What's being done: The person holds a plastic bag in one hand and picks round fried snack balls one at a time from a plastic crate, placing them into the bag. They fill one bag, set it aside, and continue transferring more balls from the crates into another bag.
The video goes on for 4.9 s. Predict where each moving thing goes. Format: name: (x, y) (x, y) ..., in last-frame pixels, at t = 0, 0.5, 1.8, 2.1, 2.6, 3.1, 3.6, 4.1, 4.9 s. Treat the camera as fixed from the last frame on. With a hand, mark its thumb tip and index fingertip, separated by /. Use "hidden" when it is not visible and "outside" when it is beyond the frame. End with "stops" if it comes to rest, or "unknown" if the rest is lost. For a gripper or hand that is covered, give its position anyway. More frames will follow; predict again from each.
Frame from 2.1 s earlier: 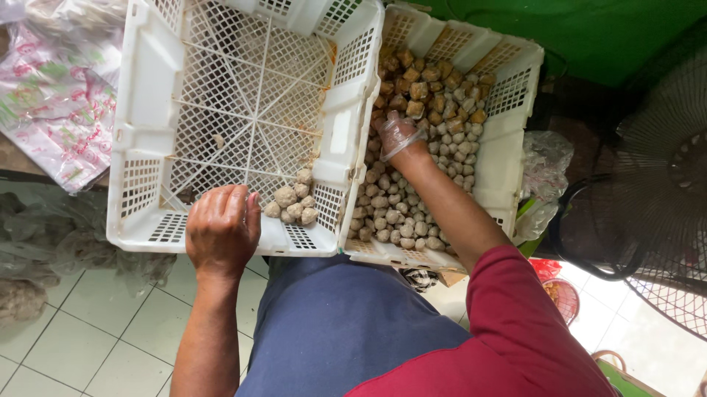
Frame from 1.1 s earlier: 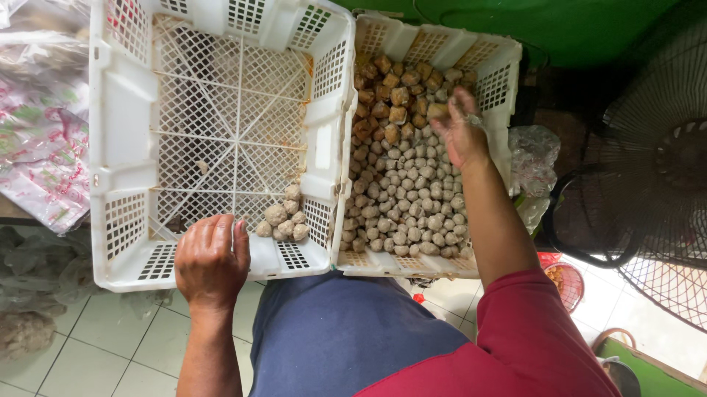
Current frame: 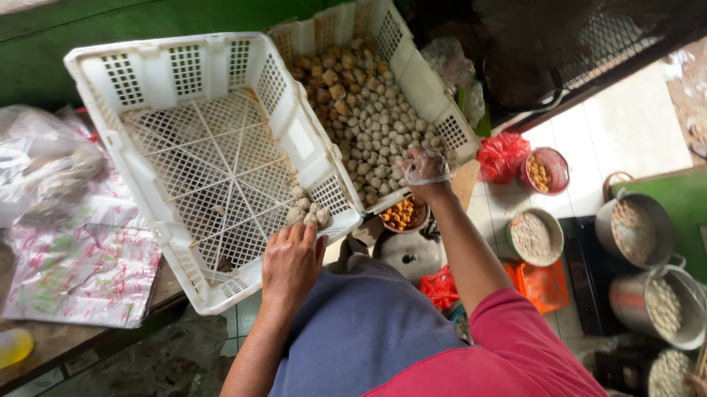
left hand: (324, 238)/(310, 231) (301, 222)/(288, 218) (252, 235)/(241, 238) stops
right hand: (399, 162)/(409, 154) (379, 117)/(382, 103) (397, 195)/(377, 180) (355, 157)/(342, 161) (359, 154)/(356, 155) (350, 161)/(354, 156) (352, 163)/(342, 162) (350, 159)/(350, 158) (360, 168)/(352, 168)

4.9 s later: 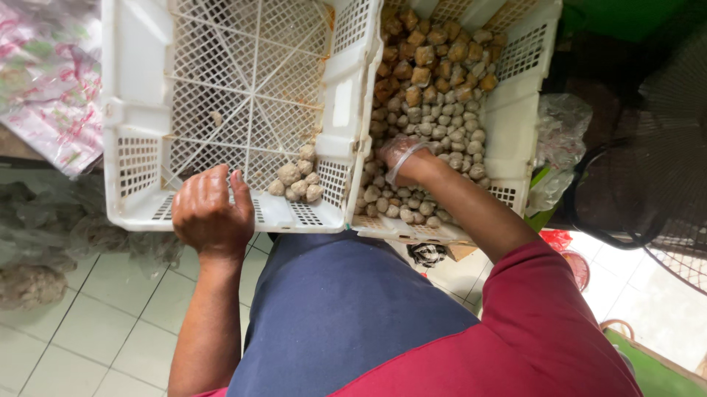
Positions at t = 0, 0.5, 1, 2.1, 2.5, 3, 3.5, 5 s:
left hand: (237, 172)/(226, 168) (237, 174)/(225, 170) (237, 175)/(226, 172) (244, 173)/(228, 163) (256, 183)/(254, 181) (316, 197)/(319, 198) (326, 187)/(327, 181) (287, 196)/(277, 145)
right hand: (400, 168)/(393, 162) (418, 116)/(422, 97) (397, 205)/(382, 190) (400, 169)/(397, 157) (431, 172)/(441, 151) (454, 189)/(468, 183) (447, 181)/(460, 172) (393, 197)/(392, 177)

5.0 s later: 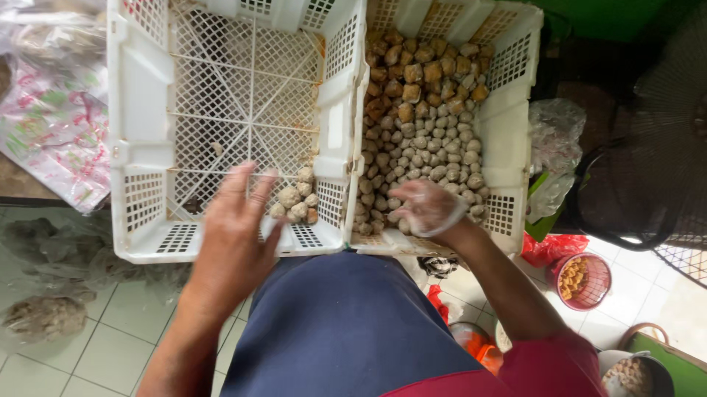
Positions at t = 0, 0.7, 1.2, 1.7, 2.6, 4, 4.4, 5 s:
left hand: (284, 219)/(270, 172) (222, 199)/(187, 184) (224, 204)/(188, 181) (258, 228)/(252, 200) (249, 212)/(235, 184) (241, 204)/(218, 188) (244, 199)/(219, 184) (243, 197)/(221, 194)
right hand: (392, 212)/(389, 191) (387, 219)/(377, 219) (434, 149)/(441, 123) (458, 182)/(480, 166) (448, 192)/(464, 174) (449, 76)/(459, 59) (438, 160)/(456, 127) (399, 195)/(395, 168)

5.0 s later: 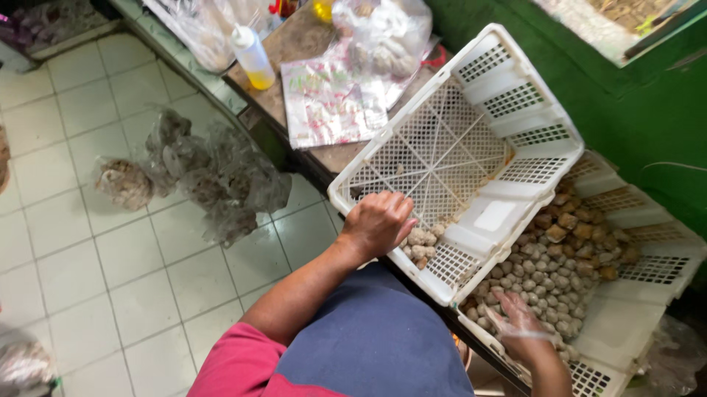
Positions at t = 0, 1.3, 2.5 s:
left hand: (415, 224)/(402, 211) (413, 221)/(401, 210) (283, 194)/(266, 178)
right hand: (490, 309)/(498, 286) (520, 311)/(537, 309) (529, 328)/(544, 316)

